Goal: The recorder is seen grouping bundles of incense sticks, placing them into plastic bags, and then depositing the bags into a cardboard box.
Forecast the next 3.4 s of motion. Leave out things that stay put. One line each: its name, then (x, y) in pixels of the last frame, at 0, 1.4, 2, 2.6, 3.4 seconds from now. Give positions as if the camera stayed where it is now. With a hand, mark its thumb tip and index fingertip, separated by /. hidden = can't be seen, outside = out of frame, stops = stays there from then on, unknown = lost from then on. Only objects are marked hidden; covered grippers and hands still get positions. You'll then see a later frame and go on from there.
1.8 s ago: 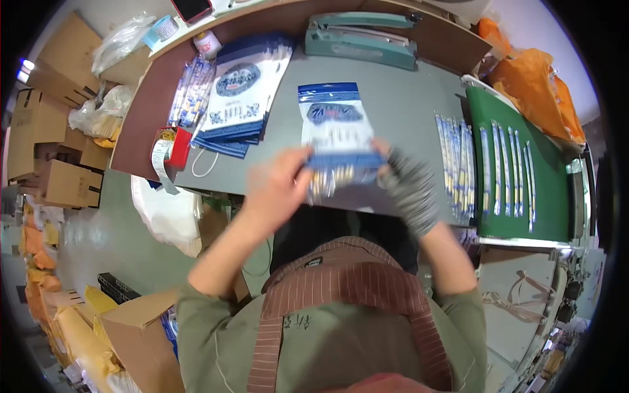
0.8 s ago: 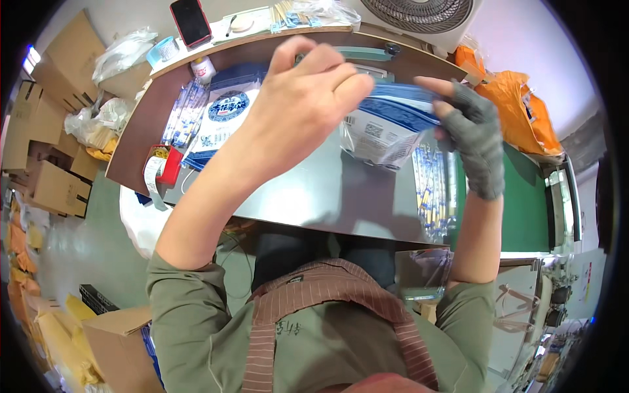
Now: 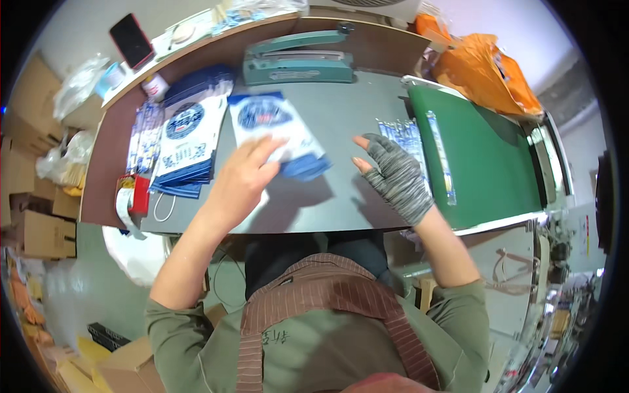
blue and white printed plastic bag: (278, 134) (266, 150) stops
blue and white printed plastic bag: (187, 133) (187, 133) (187, 133) (189, 127) (200, 119)
bundle of wrapped sticks: (405, 147) (386, 142) (332, 240) (334, 241) (338, 242)
left hand: (266, 174)/(271, 167) (386, 176)/(360, 110) (264, 205)/(266, 194) (186, 167)/(188, 164) (203, 149)/(203, 148)
right hand: (366, 160)/(367, 137) (369, 154)/(394, 94) (324, 195)/(318, 197) unknown

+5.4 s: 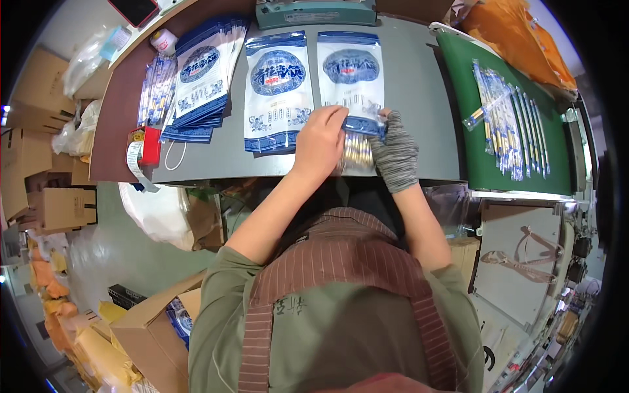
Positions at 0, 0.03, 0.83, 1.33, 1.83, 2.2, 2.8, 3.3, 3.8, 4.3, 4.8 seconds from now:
blue and white printed plastic bag: (278, 92) (278, 92) (278, 92) (278, 92) (273, 159) (211, 249) (185, 321) hidden hidden hidden hidden
blue and white printed plastic bag: (352, 83) (352, 83) (349, 67) (275, 86) (278, 152) (207, 264) (175, 328) hidden hidden hidden hidden
bundle of wrapped sticks: (509, 123) (509, 123) (509, 123) (509, 123) (509, 123) (509, 123) (509, 123) (509, 123) (437, 118) (359, 87) (351, 95)
left hand: (339, 133)/(344, 114) (338, 141)/(344, 121) outside (267, 151)/(274, 135) (282, 201)/(281, 188) (184, 310)/(174, 284) (181, 329)/(177, 325) (177, 317)/(171, 313) (336, 149)/(316, 112) (338, 98)/(325, 64) (353, 81)/(327, 73)
right hand: (372, 148)/(384, 129) (376, 152)/(385, 132) outside (317, 145)/(308, 131) (321, 108)/(285, 127) (211, 236)/(216, 225) (199, 281)/(185, 259) (396, 187)/(396, 190) (436, 155)/(453, 139) (387, 128)/(405, 106) (360, 93)/(384, 77)

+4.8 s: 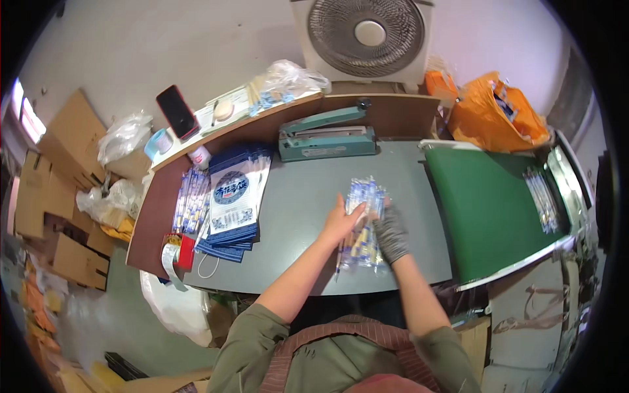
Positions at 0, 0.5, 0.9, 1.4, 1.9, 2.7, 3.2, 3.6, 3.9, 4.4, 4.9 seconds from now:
blue and white printed plastic bag: (232, 196) (232, 196) (232, 196) (233, 197) (235, 198) (300, 231) (294, 246) (296, 243) (308, 244) (295, 248) (304, 251)
bundle of wrapped sticks: (363, 224) (344, 205) (320, 282) (323, 293) (323, 294) (341, 303) (336, 304) (341, 306) (351, 310) (345, 318) (338, 308)
left hand: (364, 207)/(342, 199) (375, 234)/(330, 175) (364, 301)/(371, 287) (231, 240)/(232, 232) (235, 232)/(235, 228) (316, 268)/(315, 259) (315, 276)/(316, 267) (315, 269)/(316, 265) (330, 278)/(328, 273) (321, 274)/(322, 268) (331, 290)/(338, 279)
right hand: (370, 216)/(389, 198) (350, 211)/(361, 167) (348, 231)/(370, 174) (329, 261)/(324, 262) (328, 261)/(323, 263) (325, 266)/(325, 263) (321, 270)/(323, 262) (344, 277)/(341, 255) (357, 281)/(352, 267) (326, 283)/(331, 270) (350, 281)/(364, 270)

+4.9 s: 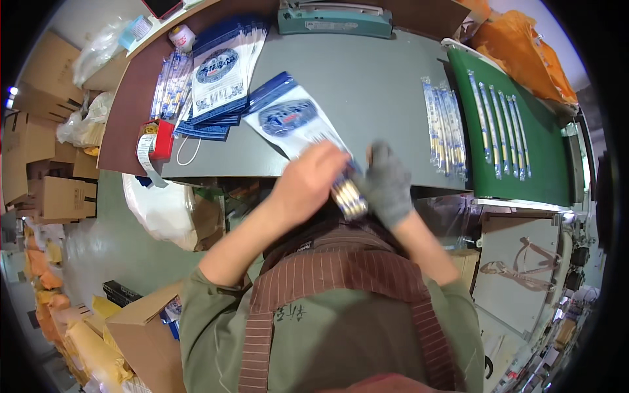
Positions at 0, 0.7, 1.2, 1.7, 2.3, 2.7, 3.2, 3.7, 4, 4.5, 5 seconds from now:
blue and white printed plastic bag: (300, 128) (345, 58) (311, 58) (298, 83) stops
blue and white printed plastic bag: (218, 79) (218, 79) (218, 79) (218, 79) (218, 79) (218, 79) (218, 79) (216, 73) (215, 77) (319, 115) (301, 138)
bundle of wrapped sticks: (346, 192) (354, 3) hidden hidden hidden hidden hidden hidden hidden hidden hidden
bundle of wrapped sticks: (447, 128) (447, 128) (447, 128) (434, 107) (414, 115) (422, 79) (380, 155) (347, 175) (349, 176) (382, 189) (368, 187)
left hand: (334, 172)/(343, 157) outside (289, 114)/(293, 106) (425, 122)/(407, 101) (431, 92)/(408, 82) (430, 133)/(391, 45) (393, 192)/(392, 142) (215, 117)/(216, 111) (217, 108)/(216, 108) (380, 140)/(377, 139) (340, 152)/(342, 132)
right hand: (355, 165)/(372, 153) (410, 7)/(387, 1) (424, 81)/(416, 65) (433, 121)/(455, 107) (422, 94)/(421, 96) (404, 93)/(423, 49) (386, 114)/(376, 94) (354, 131)/(352, 128) (353, 133)/(351, 130) (391, 148)/(385, 144) (353, 144)/(351, 142)

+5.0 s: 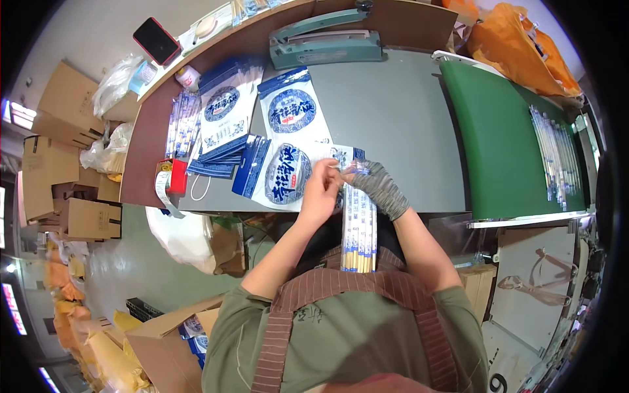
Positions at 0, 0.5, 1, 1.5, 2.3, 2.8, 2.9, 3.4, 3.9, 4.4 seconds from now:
blue and white printed plastic bag: (295, 116) (295, 116) (295, 116) (295, 116) (295, 116) (247, 237) (228, 284) (203, 369) hidden hidden
blue and white printed plastic bag: (295, 175) (345, 168) (379, 112) (366, 94) (291, 116) (265, 221) (234, 271) (196, 370) hidden hidden
bundle of wrapped sticks: (359, 218) (355, 263) (352, 149) hidden hidden hidden hidden hidden hidden hidden
bundle of wrapped sticks: (554, 157) (554, 157) (554, 157) (554, 157) (554, 157) (554, 157) (554, 157) (554, 157) (554, 157) (470, 150)
left hand: (337, 183)/(336, 164) (351, 259)/(367, 250) (333, 84)/(345, 54) (343, 79)/(325, 43) (283, 165)/(286, 151) (292, 335)/(248, 292) (216, 335)/(180, 312) (214, 385)/(211, 381) (285, 246)/(279, 217) (425, 122)/(406, 98)
right hand: (345, 177)/(345, 174) (366, 262)/(359, 251) (406, 102)/(391, 84) (366, 26)/(351, 17) (345, 169)/(340, 148) (286, 195)/(286, 198) (235, 244)/(243, 239) (197, 334)/(185, 317) (387, 229)/(392, 221) (420, 179)/(434, 163)

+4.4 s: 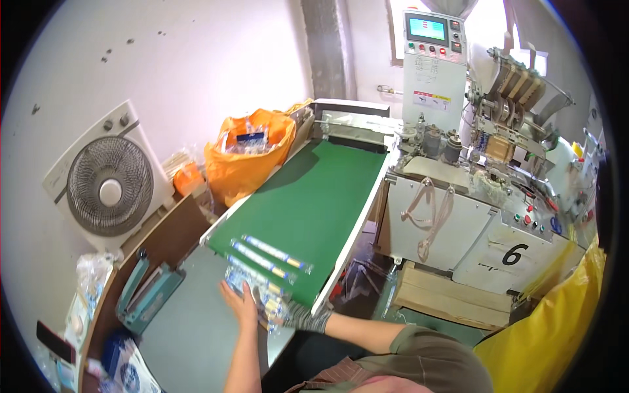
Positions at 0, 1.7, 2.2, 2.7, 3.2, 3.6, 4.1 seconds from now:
blue and white printed plastic bag: (133, 371) (133, 371) (133, 371) (136, 383) (142, 387) (187, 381) (200, 382)
bundle of wrapped sticks: (258, 287) (136, 339) (177, 374) outside outside outside outside
left hand: (243, 285)/(221, 282) (194, 333)/(144, 333) (251, 369)/(236, 352) outside outside (212, 373)/(213, 373) (237, 379)/(235, 369)
right hand: (276, 319)/(275, 299) (167, 342)/(162, 329) (200, 376)/(174, 332) (220, 379)/(223, 380) (216, 376)/(218, 376) (225, 369)/(227, 370) (237, 360)/(235, 361)

